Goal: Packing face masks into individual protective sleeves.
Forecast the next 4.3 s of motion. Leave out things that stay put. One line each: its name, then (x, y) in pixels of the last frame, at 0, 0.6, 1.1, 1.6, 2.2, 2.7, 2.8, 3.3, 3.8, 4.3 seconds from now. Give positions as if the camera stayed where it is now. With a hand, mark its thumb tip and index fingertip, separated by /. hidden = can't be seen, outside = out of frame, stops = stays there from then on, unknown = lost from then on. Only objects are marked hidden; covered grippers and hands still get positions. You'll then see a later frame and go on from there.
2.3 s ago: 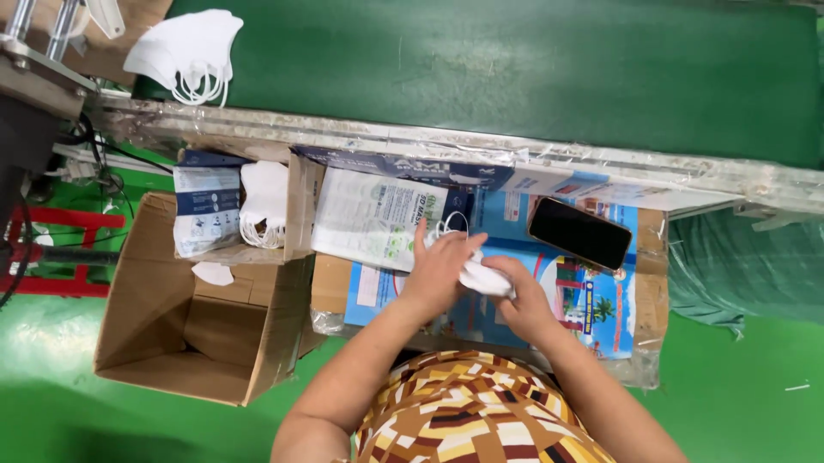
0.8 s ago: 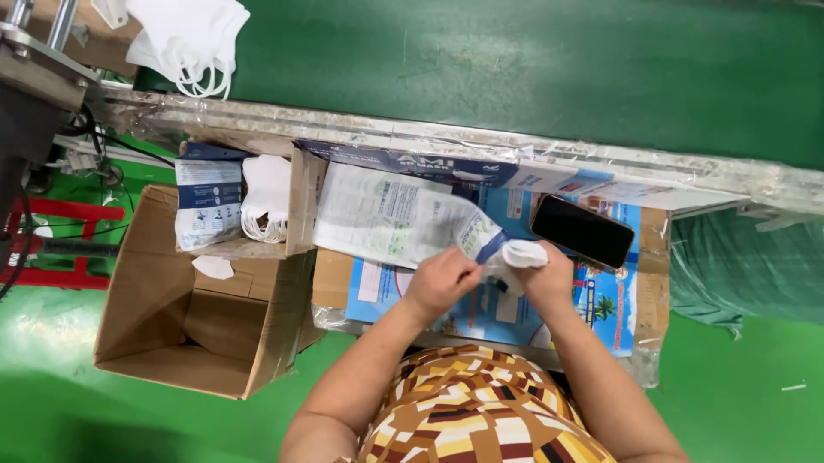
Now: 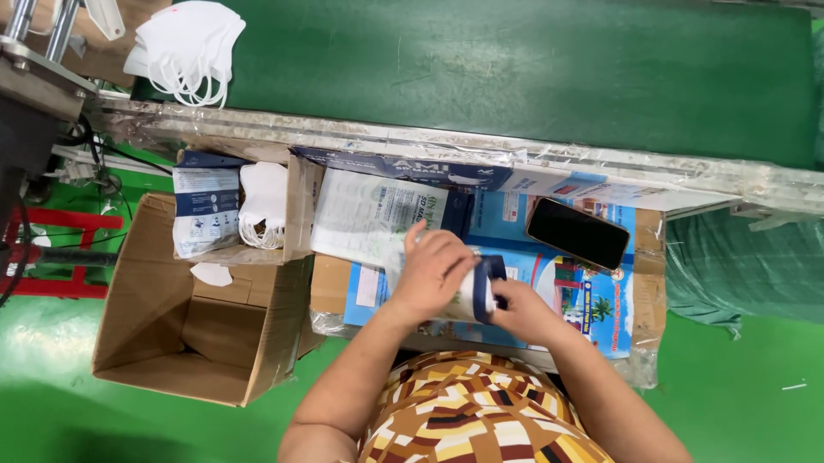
stack of white face masks: (189, 46) (189, 46) (189, 46) (189, 46) (462, 188) (488, 266) (492, 277) (577, 351) (497, 267) (524, 256)
white and navy mask sleeve: (453, 286) (458, 275) (471, 306) hidden hidden hidden hidden hidden hidden hidden
white and navy mask sleeve: (384, 219) (384, 219) (384, 219) (384, 219) (384, 219) (384, 219) (384, 219) (384, 219) (384, 219) (466, 235)
left hand: (478, 273)/(475, 272) (452, 246)/(448, 245) (480, 288)/(475, 283) (396, 119)/(374, 69) (423, 195)/(428, 178) (473, 291)/(477, 229) (471, 293)/(487, 236) (450, 243)/(454, 218) (445, 238)/(444, 225) (476, 270)/(468, 265)
right hand: (487, 319)/(474, 303) (487, 295)/(486, 277) (497, 288)/(494, 281) (763, 247)/(755, 229) (554, 252)/(562, 215) (495, 287)/(512, 248) (490, 288)/(501, 253) (563, 294)/(552, 286) (514, 284)/(511, 253) (503, 261)/(507, 250)

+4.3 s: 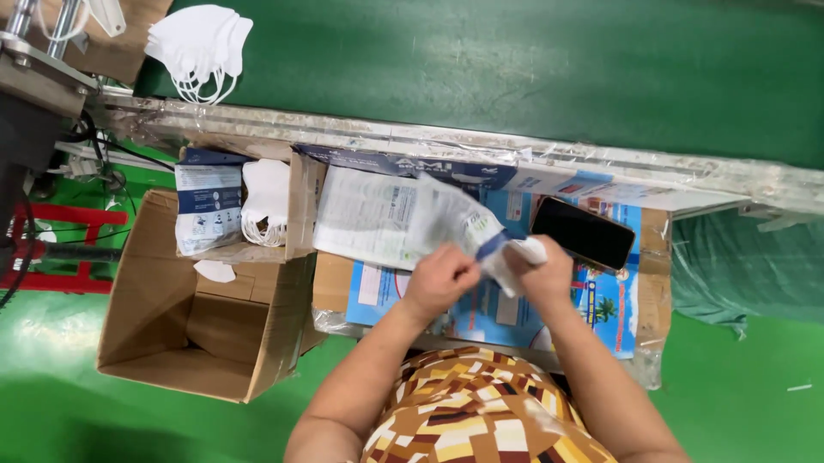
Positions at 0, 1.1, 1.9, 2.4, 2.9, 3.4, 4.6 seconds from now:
stack of white face masks: (200, 45) (200, 45) (200, 45) (200, 45) (200, 45) (200, 45) (500, 234)
white and navy mask sleeve: (463, 231) (489, 302) outside hidden hidden hidden hidden
left hand: (478, 267)/(469, 262) (476, 274)/(481, 263) (443, 234)/(442, 213) (453, 244)/(452, 221) (417, 252)/(398, 213) (348, 84)/(295, 9) (454, 246)/(465, 231)
right hand: (505, 258)/(508, 246) (495, 290)/(492, 278) (792, 209)/(775, 194) (469, 282)/(468, 269) (475, 278)/(474, 269) (477, 272)/(476, 264) (540, 231)/(504, 211)

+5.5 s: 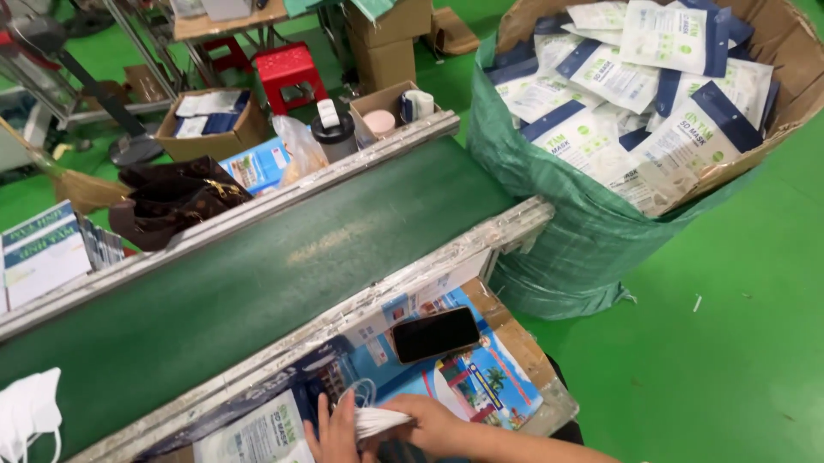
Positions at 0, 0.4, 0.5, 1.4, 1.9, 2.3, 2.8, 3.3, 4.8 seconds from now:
stack of white face masks: (377, 419) (369, 415) (389, 435) (338, 453) (371, 433) (382, 420) outside hidden hidden
white and navy mask sleeve: (255, 435) (255, 435) (255, 435) (255, 435) (292, 446) (319, 448) outside (353, 461) (376, 456)
left hand: (377, 435)/(350, 391) (354, 437)/(349, 402) (319, 436)/(314, 410) (305, 438)/(299, 435) (353, 441)/(347, 447) (363, 433)/(354, 438) (354, 441)/(352, 439) (319, 438)/(320, 441) (331, 455)/(324, 451)
right hand: (391, 432)/(377, 401) (403, 448)/(398, 432) (415, 432)/(407, 421) (407, 427)/(379, 410) (372, 433)/(375, 415) (384, 444)/(372, 432) outside (392, 460)/(382, 446) (411, 417)/(419, 409)

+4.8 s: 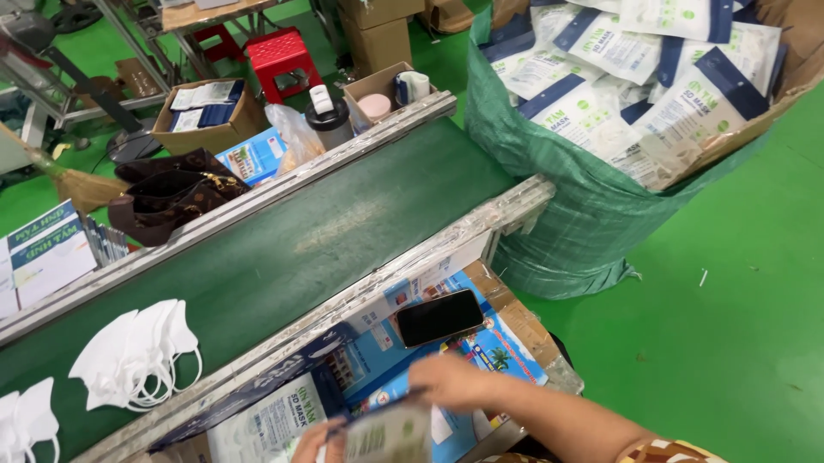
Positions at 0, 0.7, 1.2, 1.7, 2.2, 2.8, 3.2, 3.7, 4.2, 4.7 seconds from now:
stack of white face masks: (135, 354) (135, 354) (108, 352) (344, 415) (388, 432) (401, 407) (394, 425) (468, 429) (401, 410) (382, 429)
white and navy mask sleeve: (384, 431) (505, 257) (594, 129) stops
left hand: (343, 433)/(336, 429) (287, 400)/(269, 383) (173, 357)/(125, 341) (322, 461)/(312, 440) (391, 444)/(348, 393) (368, 421)/(360, 405) (385, 422)/(355, 388) (348, 423)/(325, 403) (337, 423)/(320, 405) (331, 426)/(321, 411)
right hand: (418, 394)/(426, 387) (401, 442)/(396, 438) (403, 426)/(400, 419) (395, 390)/(375, 365) (407, 432)/(386, 414) (413, 427)/(398, 390) (406, 427)/(384, 401) (423, 415)/(423, 414) (431, 406)/(402, 388) (423, 415)/(395, 399)

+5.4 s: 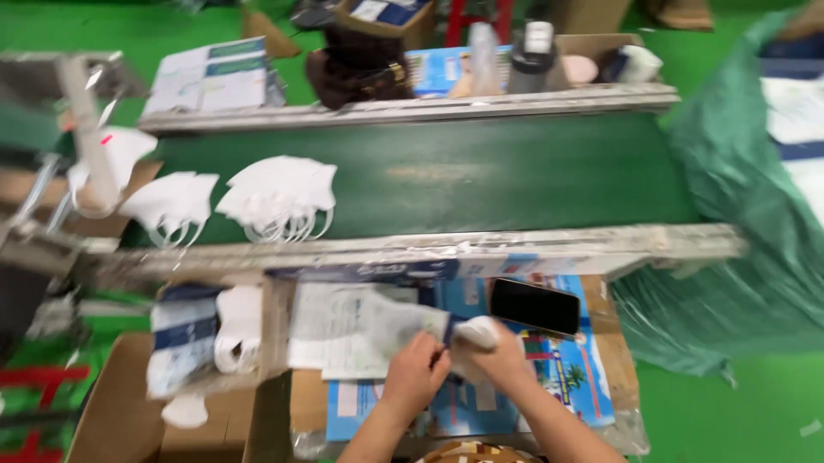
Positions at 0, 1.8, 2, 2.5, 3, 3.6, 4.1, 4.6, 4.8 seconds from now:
stack of white face masks: (279, 195) (279, 195) (279, 195) (279, 195) (324, 204) (461, 331) (468, 330) (510, 317) (473, 335)
white and navy mask sleeve: (399, 332) (441, 367) (450, 377) hidden hidden hidden hidden hidden hidden
left hand: (448, 357)/(440, 353) (405, 375)/(403, 361) (423, 365)/(421, 354) (355, 236)/(315, 200) (330, 239)/(331, 226) (456, 380)/(431, 312) (455, 373)/(461, 326) (433, 347)/(427, 325) (432, 348)/(428, 326)
right hand: (467, 339)/(479, 332) (455, 373)/(459, 365) (471, 378)/(473, 367) (532, 337)/(521, 338) (465, 347)/(457, 331) (466, 373)/(470, 330) (460, 373)/(462, 338) (516, 343)/(514, 342) (494, 361)/(486, 332)

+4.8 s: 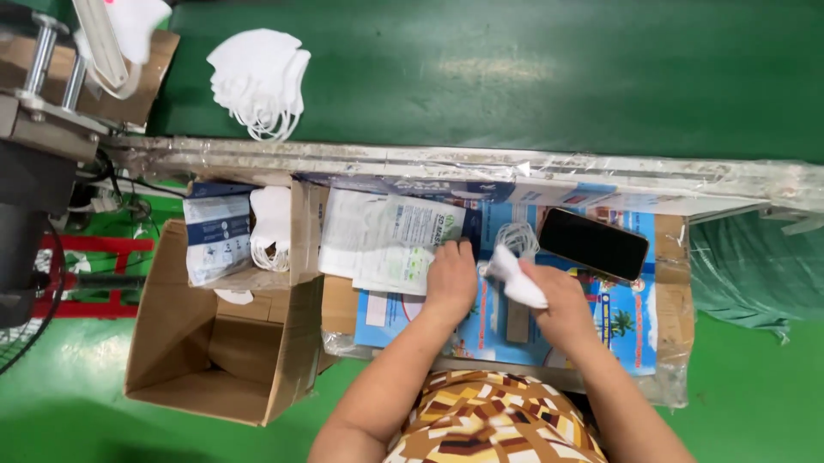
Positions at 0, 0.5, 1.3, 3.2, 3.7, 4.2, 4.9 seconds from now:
stack of white face masks: (516, 275) (513, 269) (496, 287) hidden hidden hidden hidden
white and navy mask sleeve: (412, 244) (466, 231) (446, 269) hidden hidden outside hidden
left hand: (464, 264)/(462, 242) (479, 274)/(472, 274) (437, 240)/(429, 238) unknown
right hand: (530, 290)/(528, 259) (504, 282)/(507, 269) (496, 315)/(493, 292) unknown

